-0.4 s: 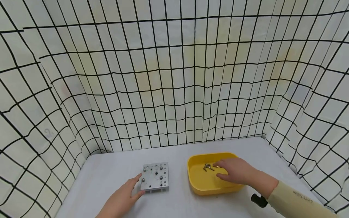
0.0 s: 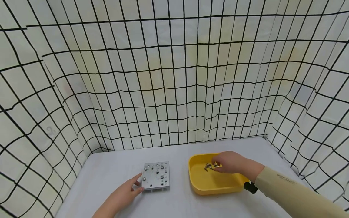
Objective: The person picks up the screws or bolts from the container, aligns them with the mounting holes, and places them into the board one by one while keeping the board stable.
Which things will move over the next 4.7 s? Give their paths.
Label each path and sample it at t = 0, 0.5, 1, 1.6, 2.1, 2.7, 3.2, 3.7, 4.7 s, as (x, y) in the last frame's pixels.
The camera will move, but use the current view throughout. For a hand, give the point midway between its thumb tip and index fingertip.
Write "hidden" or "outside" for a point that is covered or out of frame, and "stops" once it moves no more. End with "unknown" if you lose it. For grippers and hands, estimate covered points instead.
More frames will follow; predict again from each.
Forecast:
metal screw: (212, 170) hidden hidden hidden hidden (208, 165) (207, 163) (182, 166) (150, 181)
right hand: (207, 168) (206, 168) (206, 168) (204, 169) (203, 170) (203, 166) (200, 161) (175, 165) (144, 178)

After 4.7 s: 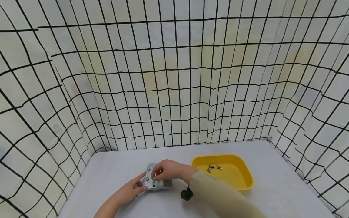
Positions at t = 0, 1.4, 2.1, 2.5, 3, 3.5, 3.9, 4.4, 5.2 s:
right hand: (148, 178) (147, 185) (158, 169) (187, 161) (205, 162) (201, 170) (201, 171) stops

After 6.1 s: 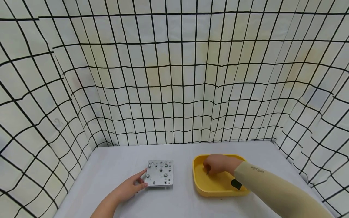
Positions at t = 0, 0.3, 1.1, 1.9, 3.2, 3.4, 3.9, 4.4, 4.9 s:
metal screw: (208, 173) (206, 170) (200, 163) (168, 175) (165, 182) stops
right hand: (201, 172) (200, 169) (193, 160) (163, 174) (158, 182) (159, 178) (180, 164) (208, 160) (207, 165)

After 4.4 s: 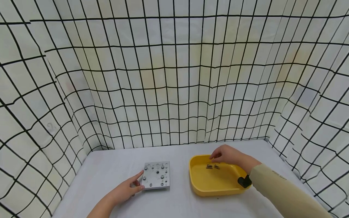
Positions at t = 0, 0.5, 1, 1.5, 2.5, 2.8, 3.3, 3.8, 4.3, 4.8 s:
metal screw: (209, 166) (209, 166) hidden hidden (210, 164) (211, 163) (200, 160) (168, 165) (158, 170) (157, 172)
right hand: (204, 160) (203, 165) (203, 168) (203, 170) (203, 166) (204, 161) (193, 158) (163, 163) (153, 168) (152, 171)

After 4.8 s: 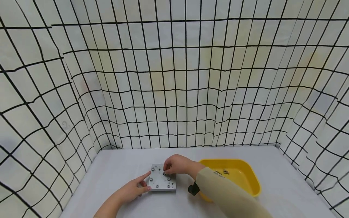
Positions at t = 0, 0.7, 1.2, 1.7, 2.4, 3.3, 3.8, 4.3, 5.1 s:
thin metal screw: (219, 172) (219, 172) (219, 172) (219, 172) hidden hidden (214, 171) (216, 171) (190, 170)
right hand: (159, 172) (160, 170) (180, 162) (208, 163) (209, 169) (209, 173) (209, 172) (209, 169) (185, 167)

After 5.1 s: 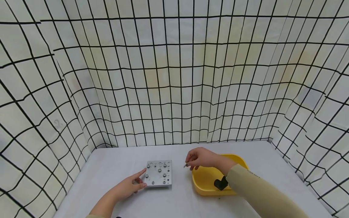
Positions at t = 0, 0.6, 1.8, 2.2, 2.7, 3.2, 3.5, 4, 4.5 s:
thin metal screw: (185, 166) (168, 174) (168, 179) stops
right hand: (180, 164) (162, 172) (162, 179) (166, 167) (195, 160) (210, 162) (213, 165) (215, 167) (216, 169)

